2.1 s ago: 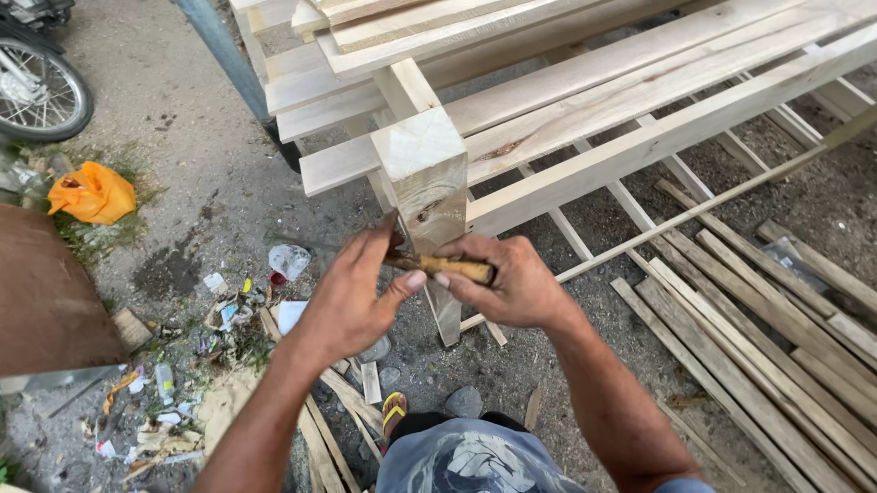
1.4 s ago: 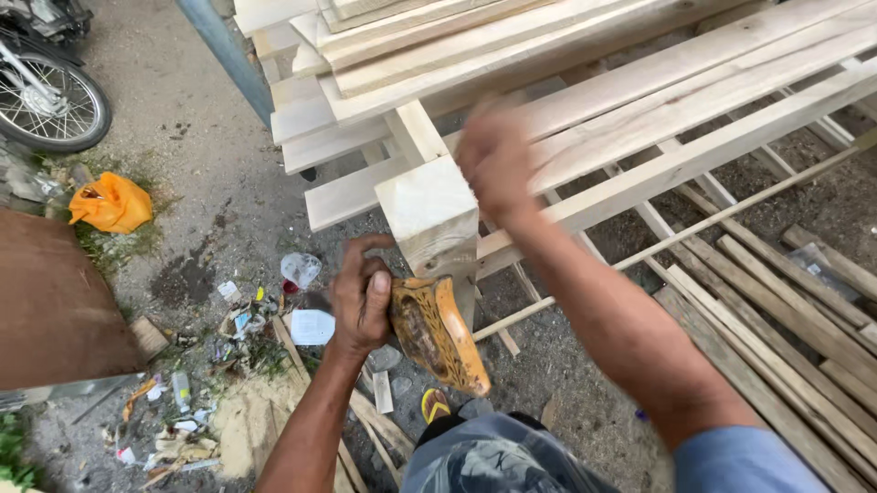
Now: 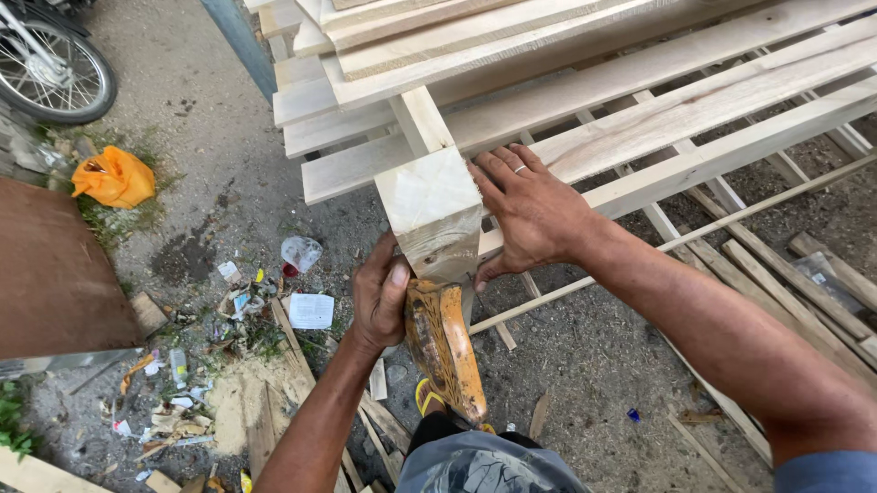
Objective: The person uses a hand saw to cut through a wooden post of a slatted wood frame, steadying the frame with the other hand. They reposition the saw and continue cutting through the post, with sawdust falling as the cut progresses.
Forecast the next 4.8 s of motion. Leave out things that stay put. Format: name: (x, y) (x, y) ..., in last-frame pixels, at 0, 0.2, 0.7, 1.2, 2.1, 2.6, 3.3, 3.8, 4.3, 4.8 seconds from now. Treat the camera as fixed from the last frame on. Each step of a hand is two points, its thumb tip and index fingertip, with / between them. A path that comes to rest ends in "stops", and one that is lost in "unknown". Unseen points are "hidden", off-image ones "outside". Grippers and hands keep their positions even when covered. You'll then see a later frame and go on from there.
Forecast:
hand saw with wooden handle: (430, 326) (434, 324) (407, 336) (304, 245) (283, 139) (330, 150) (328, 162) (340, 174) (335, 165) (333, 162)
pale wooden slat: (575, 86) (575, 86) (575, 86) (575, 86) (570, 120) (581, 113) (583, 107) (562, 112) (554, 115) (553, 118)
wooden slat with dark knot: (665, 112) (661, 127) (637, 140) stops
left hand: (401, 268)/(413, 224) (400, 269)/(411, 225) (425, 308)/(396, 252) (234, 302)/(217, 261) (385, 212)/(364, 167) (411, 168)/(385, 183) (408, 163)/(393, 177) (415, 167)/(403, 176) stops
right hand: (481, 294)/(473, 165) (487, 293)/(492, 181) (501, 306)/(490, 267) (428, 336)/(435, 294) (355, 291)/(380, 238) (369, 299)/(401, 252) (380, 305)/(413, 255) (393, 304)/(420, 256) (387, 303)/(418, 255) (385, 301)/(413, 254)

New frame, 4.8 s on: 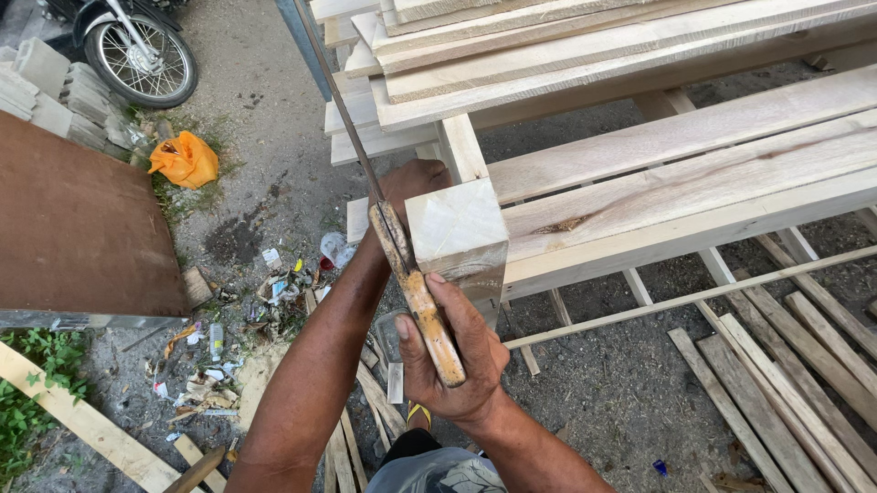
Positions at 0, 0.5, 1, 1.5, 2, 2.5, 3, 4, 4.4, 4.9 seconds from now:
hand saw with wooden handle: (370, 178) (371, 175) (380, 188) (341, 231) (320, 250) (365, 337) (335, 275) (318, 247) (316, 234) (313, 214)
pale wooden slat: (603, 151) (604, 151) (604, 158) (557, 173) (454, 199) (452, 199) (449, 202) stops
left hand: (454, 178)/(440, 194) (449, 172)/(440, 195) (414, 177)/(397, 195) (338, 195)/(331, 209) (328, 197)/(321, 212) (326, 195)/(317, 218) (324, 195)/(318, 207) (309, 202)/(305, 213) (315, 200)/(311, 208) (312, 201)/(310, 208)
right hand: (404, 321)/(437, 278) (405, 320)/(440, 277) (420, 319)/(450, 273) (382, 349)/(402, 305) (354, 369)/(376, 325) outside/(413, 455) (370, 402)/(384, 362) (354, 372)/(369, 332) (357, 358)/(368, 324) (358, 338)/(370, 301)

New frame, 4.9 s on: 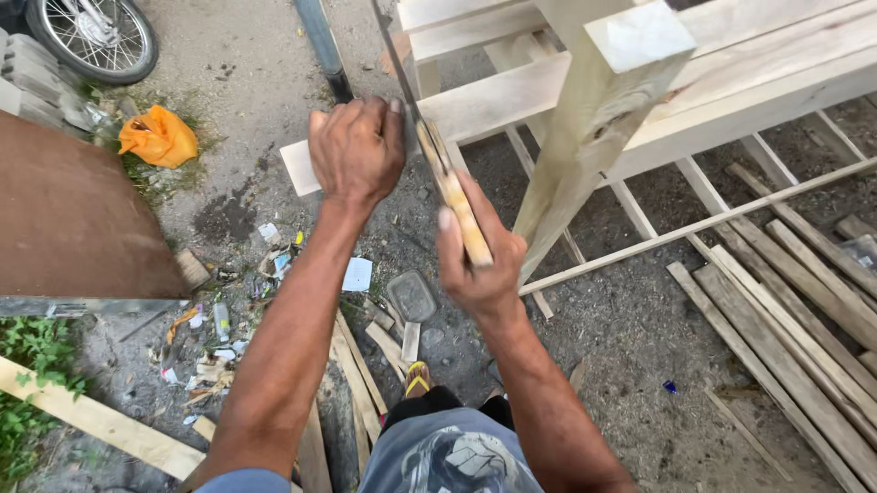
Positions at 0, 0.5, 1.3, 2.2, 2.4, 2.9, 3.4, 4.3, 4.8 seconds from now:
hand saw with wooden handle: (411, 107) (408, 98) (472, 272) (454, 201) (458, 209) (471, 257) (476, 279) (424, 182) (463, 169)
pale wooden slat: (545, 82) (544, 86) (546, 84) (547, 86) (551, 83) (547, 85) (549, 85) (687, 15) (717, 20)
left hand: (398, 102)/(388, 116) (397, 105)/(385, 121) (395, 103)/(387, 126) (426, 75)/(393, 77) (507, 147)/(519, 52) (489, 144)/(521, 47) (490, 132)/(520, 44) (476, 141)/(504, 67) (574, 110)/(582, 69)
right hand: (458, 234)/(469, 195) (457, 239)/(471, 201) (535, 396)/(543, 355) (507, 333)/(518, 291) (504, 329)/(515, 288) (515, 381)/(528, 325) (529, 426)/(541, 373) (464, 295)/(479, 257) (498, 273)/(512, 233)

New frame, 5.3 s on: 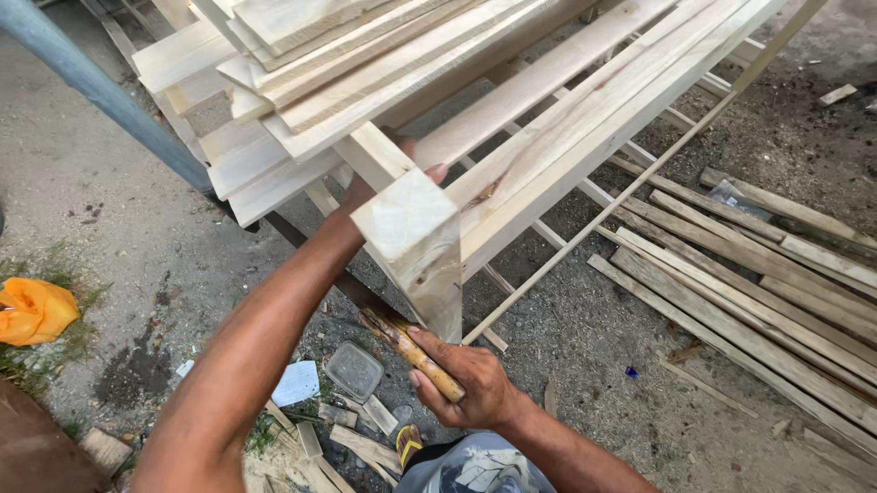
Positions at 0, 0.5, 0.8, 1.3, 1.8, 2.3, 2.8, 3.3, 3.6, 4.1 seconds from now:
hand saw with wooden handle: (354, 290) (339, 295) (337, 294) (337, 273) (333, 280) (332, 287) (356, 282) (347, 271) (334, 263) (334, 273)
pale wooden slat: (459, 75) (459, 75) (459, 75) (459, 75) (459, 75) (459, 75) (459, 75) (459, 75) (442, 102) (457, 87)
left hand: (447, 174)/(413, 163) (449, 183)/(429, 145) (454, 170)/(436, 165) (417, 208)/(411, 176) (416, 204)/(410, 193) (441, 213)/(438, 155) (442, 191)/(427, 158) (426, 214)/(419, 192) (314, 206)/(296, 166) (321, 204)/(315, 186)
right hand: (417, 374)/(417, 328) (400, 381)/(401, 336) (401, 386)/(401, 341) (401, 346)/(399, 309) (388, 353)/(391, 313) (387, 352)/(388, 314) (391, 334)/(395, 300) (393, 331)/(395, 294) (391, 338)/(395, 296) (389, 347)/(393, 303)

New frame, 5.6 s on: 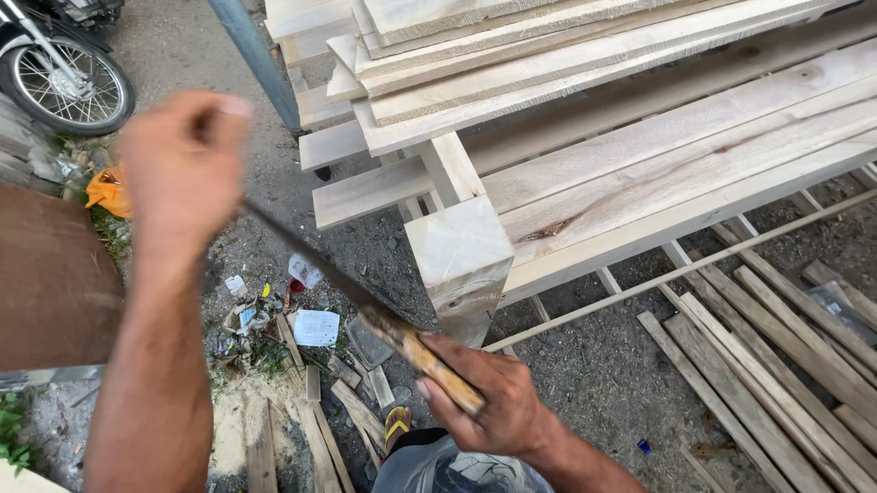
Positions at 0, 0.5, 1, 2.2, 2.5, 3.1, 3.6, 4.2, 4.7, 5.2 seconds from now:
hand saw with wooden handle: (336, 277) (399, 260) (475, 220) (519, 127) (515, 131) (525, 138) (331, 229) (320, 226) (325, 250) (334, 283)
pale wooden slat: (582, 120) (580, 124) (587, 122) (573, 123) (574, 124) (585, 125) (552, 129) (538, 140) (440, 169) (436, 171)
left hand: (230, 122)/(227, 122) (409, 153)/(396, 149) (413, 149)/(398, 165) (420, 154)/(407, 170) (415, 151)/(411, 167) (417, 155)/(408, 173) (327, 172)/(323, 187) (318, 182)/(314, 195) (309, 177)/(307, 203) (309, 176)/(304, 201)
right hand: (423, 381)/(427, 333) (518, 434)/(525, 359) (578, 401)/(601, 333) (565, 269)/(580, 213) (565, 273)/(580, 219) (578, 294)/(593, 232) (407, 379)/(430, 316) (371, 341)/(383, 299) (373, 358)/(384, 316) (383, 403)/(394, 358)

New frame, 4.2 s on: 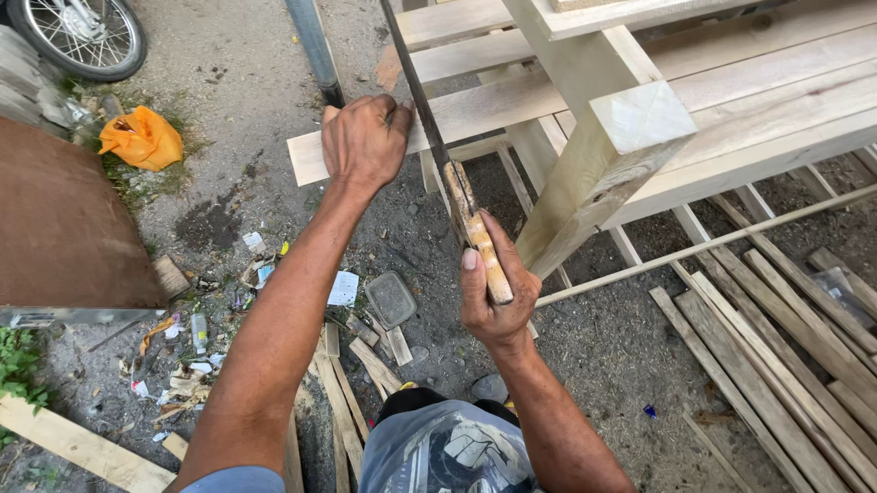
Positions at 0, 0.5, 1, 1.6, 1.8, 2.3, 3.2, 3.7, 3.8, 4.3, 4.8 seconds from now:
hand saw with wooden handle: (434, 137) (436, 163) (448, 192) (419, 111) (452, 215) (457, 242) (457, 252) (465, 272) (460, 258) (458, 271) (434, 179)
pale wooden slat: (658, 62) (542, 94) (537, 96) (538, 97) (540, 98) (543, 100) (546, 106) stops
left hand: (408, 107)/(396, 125) (396, 103)/(389, 132) (397, 102)/(385, 130) (402, 105)/(390, 119) (401, 108)/(393, 126) (399, 106)/(390, 122) (404, 115)/(394, 128) (399, 117)/(392, 130) (400, 116)/(390, 128) (395, 127)/(384, 139) (446, 81)/(427, 80)
right hand: (475, 253)/(487, 214) (473, 270)/(487, 231) (490, 308)/(504, 266) (456, 239)/(471, 202) (491, 333)/(505, 288) (501, 361)/(513, 319) (493, 361)/(506, 316) (508, 395)/(521, 350) (513, 397)/(523, 351) (514, 386)/(522, 337) (457, 279)/(473, 239)

